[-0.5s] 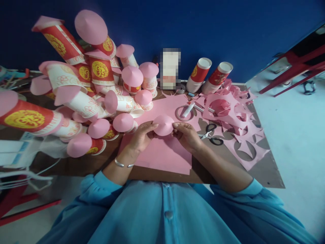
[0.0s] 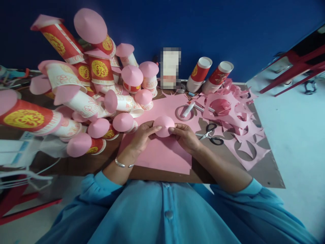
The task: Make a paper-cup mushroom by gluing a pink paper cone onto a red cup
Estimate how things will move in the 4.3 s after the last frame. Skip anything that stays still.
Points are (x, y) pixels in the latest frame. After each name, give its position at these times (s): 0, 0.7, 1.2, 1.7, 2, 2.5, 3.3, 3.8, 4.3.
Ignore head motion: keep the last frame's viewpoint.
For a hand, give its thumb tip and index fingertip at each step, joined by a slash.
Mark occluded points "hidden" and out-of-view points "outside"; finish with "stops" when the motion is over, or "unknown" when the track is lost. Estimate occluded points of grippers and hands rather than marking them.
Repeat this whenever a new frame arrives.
left hand: (162, 127)/(163, 126) (160, 124)/(161, 125) (158, 124)/(155, 127) (159, 123)/(158, 126) (161, 125)/(162, 127) (162, 129)/(162, 131) (163, 129)/(160, 132) stops

